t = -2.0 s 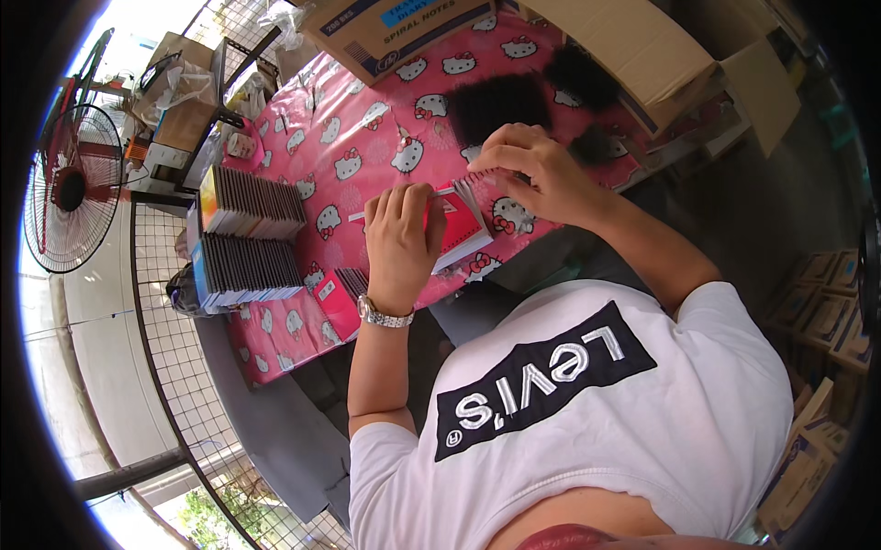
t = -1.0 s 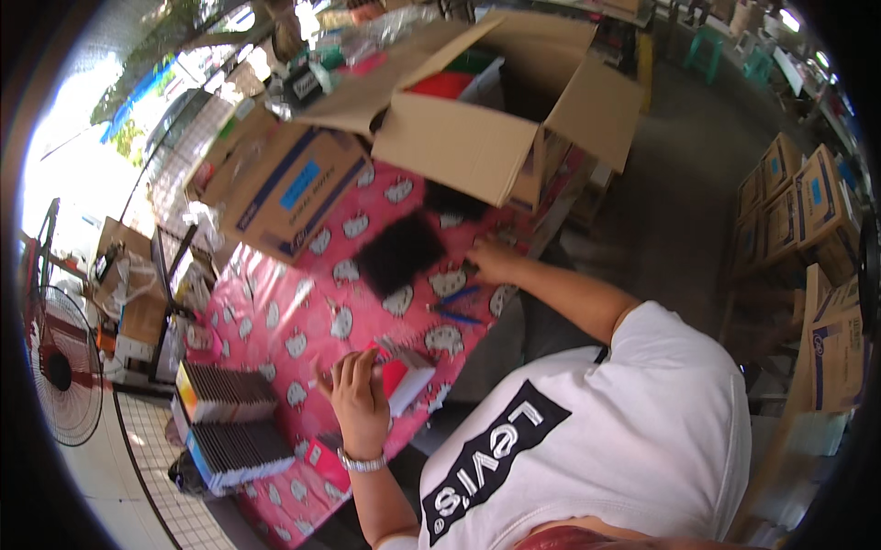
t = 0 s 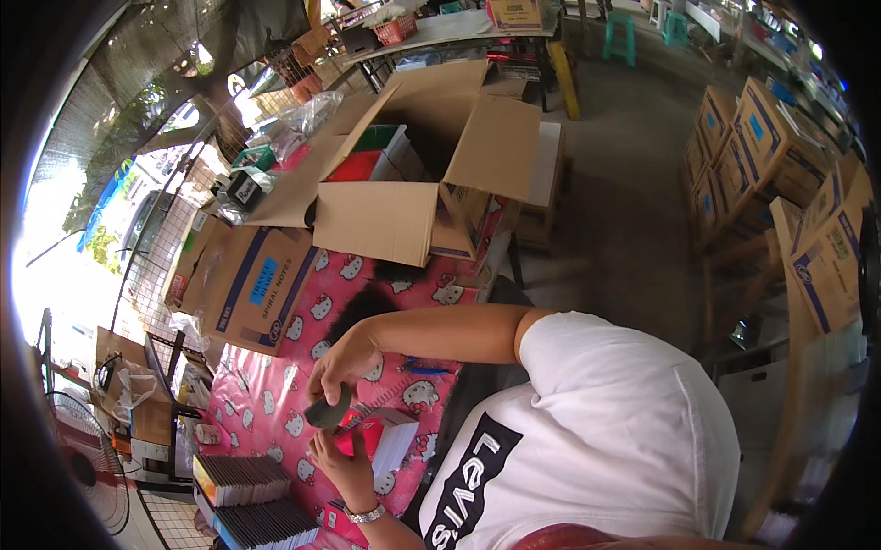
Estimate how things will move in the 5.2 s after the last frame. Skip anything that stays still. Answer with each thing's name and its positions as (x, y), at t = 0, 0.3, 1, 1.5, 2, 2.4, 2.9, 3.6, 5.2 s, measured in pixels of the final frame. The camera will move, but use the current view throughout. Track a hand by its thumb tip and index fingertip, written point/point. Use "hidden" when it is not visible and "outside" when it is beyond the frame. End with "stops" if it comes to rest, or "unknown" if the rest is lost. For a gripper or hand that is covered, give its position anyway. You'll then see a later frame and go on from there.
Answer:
pink notebook: (354, 439) (353, 433) (350, 431) (347, 432) (324, 423) (323, 422) (305, 425) (346, 523) (320, 511)
pink notebook: hidden hidden (362, 444) (362, 444) (362, 444) (362, 444) (362, 444) (362, 444) (350, 431)
blue-handled pliers: (423, 366) (423, 366) (423, 366) (423, 366) (423, 366) (389, 363) (350, 438) (426, 366) (429, 370)
small dark rubber pad: (328, 408) (334, 415) (320, 421) (320, 423) (445, 291) stops
black spiral coil: (372, 404) (364, 407) (347, 417) (357, 410) (323, 405) (329, 407) (314, 410) hidden hidden
left hand: (359, 428)/(335, 423) (351, 429)/(328, 426) (333, 445)/(323, 437) (342, 437)/(332, 433) (327, 445)/(323, 441) (334, 443)/(326, 439) (330, 449)/(314, 442) (320, 509)/(316, 506) (367, 442)/(363, 428)
right hand: (333, 407)/(322, 418) (339, 413)/(329, 419) (325, 415)/(320, 421) (335, 413)/(326, 420) (441, 331)/(425, 305) (398, 381)/(380, 353) (377, 442)/(336, 425) (431, 370)/(415, 352) (365, 394)/(348, 398)

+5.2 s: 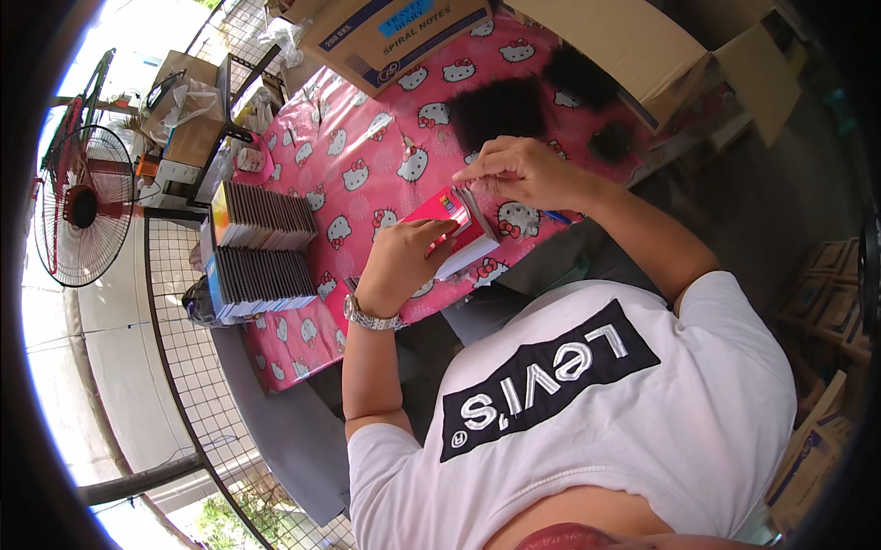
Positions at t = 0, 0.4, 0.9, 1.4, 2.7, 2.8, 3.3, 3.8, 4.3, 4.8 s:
pink notebook: (438, 220) (439, 215) (458, 221) (446, 224) (453, 228) (456, 223) (441, 229) (444, 230) (442, 229) (411, 204)
small dark rubber pad: (611, 142) (611, 142) (611, 142) (518, 127) (489, 172) (495, 163) (473, 204) (460, 193) (444, 201) (556, 129)
black spiral coil: (482, 183) (474, 183) (489, 201) (480, 214) (481, 206) (481, 200) (468, 205) (454, 211) (443, 213) (394, 191)
left hand: (445, 242)/(450, 224) (434, 209)/(432, 192) (451, 217)/(447, 196) (439, 219)/(439, 202) (449, 220)/(436, 200) (445, 215)/(438, 199) (444, 222)/(431, 204) (444, 220)/(426, 199) (417, 223)/(402, 200) (378, 229)/(373, 224)
right hand: (484, 188)/(460, 181) (480, 184)/(452, 176) (490, 173)/(477, 152) (526, 148)/(519, 131) (476, 155)/(442, 165) (480, 154)/(445, 164) (452, 199)/(442, 197) (439, 203)/(438, 203) (407, 195)/(406, 202) (545, 150)/(552, 131)

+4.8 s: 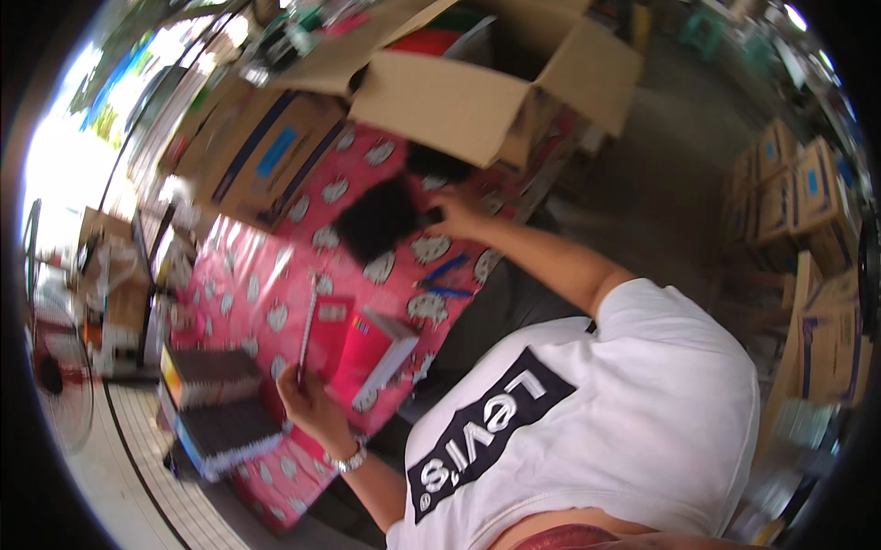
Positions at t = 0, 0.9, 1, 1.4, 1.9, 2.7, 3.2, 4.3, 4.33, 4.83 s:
pink notebook: (325, 334) (332, 341) (330, 338) (318, 344) (316, 446) (308, 442) stops
pink notebook: (361, 357) (361, 357) (361, 357) (361, 357) (361, 357) (351, 350) (347, 348) (351, 342) (351, 343) (359, 333)
blue-handled pliers: (442, 279) (373, 340) (357, 359) (375, 375) (443, 281) stops
small dark rubber pad: (431, 216) (463, 218) stops
black spiral coil: (308, 326) (327, 319) (328, 318) (317, 325) (329, 431) hidden hidden hidden hidden hidden
black spiral coil: hidden hidden hidden hidden hidden (407, 199) (374, 267) (375, 305) (376, 306) (386, 317)
left hand: (307, 363)/(301, 360) (328, 363)/(319, 358) (329, 364)/(318, 357) (327, 377)/(314, 368) (325, 467)/(320, 469) (381, 365)/(373, 351) (367, 363)/(363, 346) (363, 332)/(351, 326) (363, 332)/(351, 326) (372, 335)/(360, 318)
right hand: (429, 238)/(430, 217) (382, 345)/(357, 316) (366, 368)/(338, 342) (359, 382)/(349, 372) (420, 248)/(416, 233) (419, 202)/(399, 191) (388, 267)/(376, 271) (386, 298)/(363, 309) (387, 299)/(364, 310) (379, 327)/(354, 304)

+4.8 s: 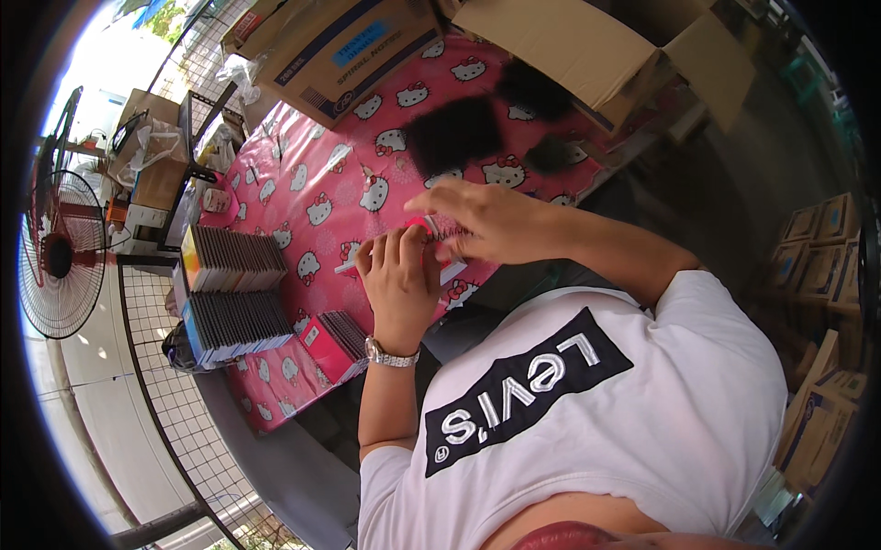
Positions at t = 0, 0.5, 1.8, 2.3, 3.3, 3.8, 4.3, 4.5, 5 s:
pink notebook: (418, 241) (414, 252) (389, 266) (379, 231) (340, 233) (313, 361) (315, 350) stops
blue-handled pliers: (505, 213) (505, 213) (505, 213) (505, 213) (404, 285) (500, 218) (506, 214) stops
small dark rubber pad: (549, 154) (494, 154) (380, 231) (542, 153) stops
black spiral coil: (452, 231) (455, 241) (417, 238) (372, 220) (363, 210) hidden hidden hidden hidden
left hand: (427, 248)/(420, 226) (410, 255)/(401, 238) (387, 260)/(367, 248) (363, 256)/(357, 248) (360, 262)/(347, 249) (303, 327)/(301, 318) (325, 346)/(307, 338) (318, 352)/(300, 348) (422, 285)/(419, 267)
right hand: (441, 240)/(419, 208) (492, 178)/(487, 158) (407, 227)/(388, 227) (530, 174)/(531, 140) (408, 287)/(389, 279) (496, 204)/(491, 184) (499, 120)/(506, 104) (486, 126)/(496, 110) (490, 111)/(482, 102)

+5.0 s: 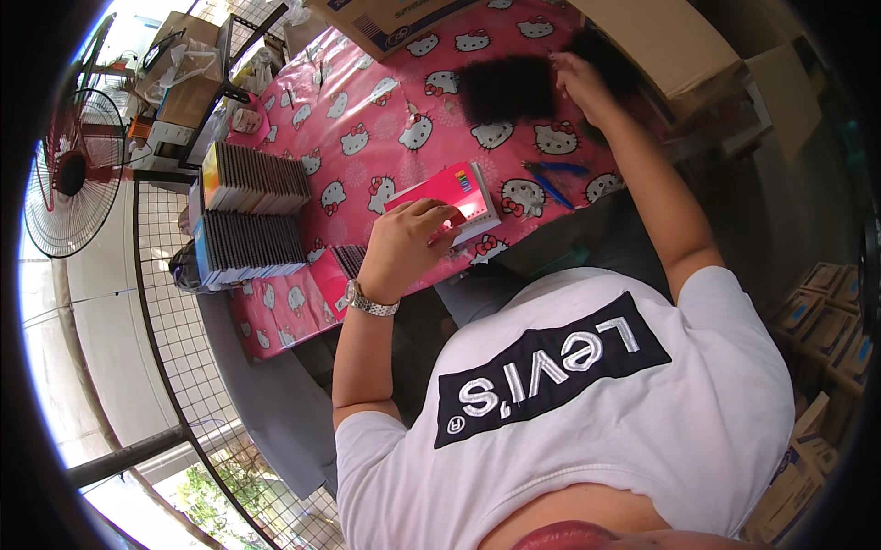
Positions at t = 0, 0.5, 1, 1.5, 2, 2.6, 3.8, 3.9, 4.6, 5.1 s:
pink notebook: (440, 202) (441, 195) (441, 195) (440, 191) (442, 194) (444, 194) (458, 206) (459, 203) (456, 208) (450, 206)
small dark rubber pad: (592, 132) (592, 132) (592, 132) (592, 132) (592, 132) (592, 132) (482, 168) (488, 179) (463, 173) (433, 179)
black spiral coil: (556, 76) (510, 113) (495, 118) (499, 119) (487, 178) (489, 171) (501, 194) (504, 193) (481, 193) (467, 185)
left hand: (454, 233)/(455, 214) (442, 218)/(449, 200) (457, 227)/(455, 206) (437, 216)/(443, 195) (444, 192)/(440, 174) (449, 194)/(442, 175) (472, 208)/(453, 188) (474, 207)/(453, 185) (461, 206)/(436, 188) (435, 198)/(415, 189)
right hand: (553, 72)/(545, 62) (521, 131)/(505, 124) (511, 140)/(500, 133) (516, 135)/(501, 128) (486, 198)/(465, 164) (491, 174)/(472, 171) (501, 182)/(471, 173) (503, 184)/(470, 178) (480, 185)/(456, 169) (455, 180)/(436, 169)

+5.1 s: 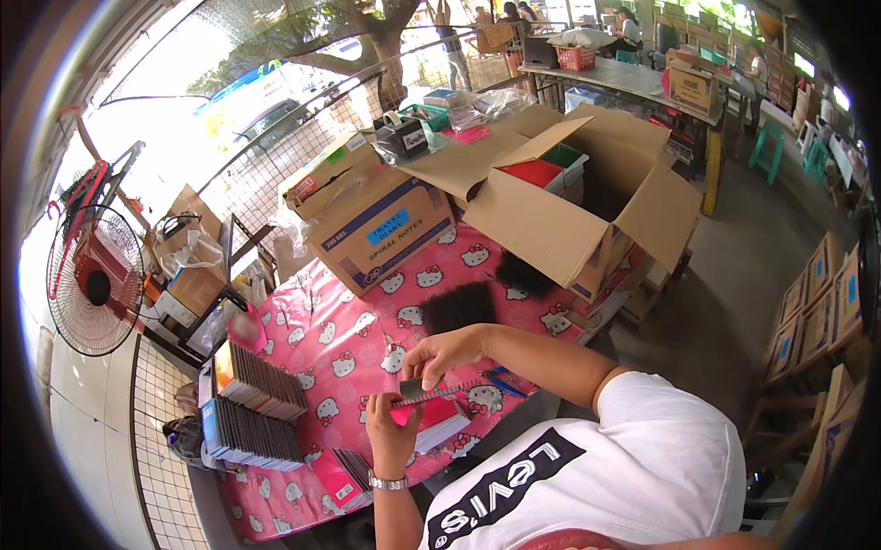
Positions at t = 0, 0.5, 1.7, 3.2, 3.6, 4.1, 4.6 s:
pink notebook: (427, 410) (422, 389) (412, 384) (328, 472) stops
blue-handled pliers: (502, 381) (504, 380) (426, 420) (501, 379) (509, 379) stops
small dark rubber pad: (412, 389) (528, 331) stops
black spiral coil: (438, 393) (406, 380) (401, 380) (344, 466) stops
left hand: (415, 406)/(399, 399) (391, 409)/(390, 404) (397, 418)/(394, 407) (316, 489)/(313, 489) (337, 497)/(328, 499) (340, 518)/(360, 515) (313, 507)/(311, 498)
right hand: (427, 389)/(414, 384) (502, 375)/(501, 346) (439, 429)/(410, 409) (499, 382)/(493, 365) (531, 283)/(532, 269) (531, 264)/(533, 258) (512, 278)/(507, 269)

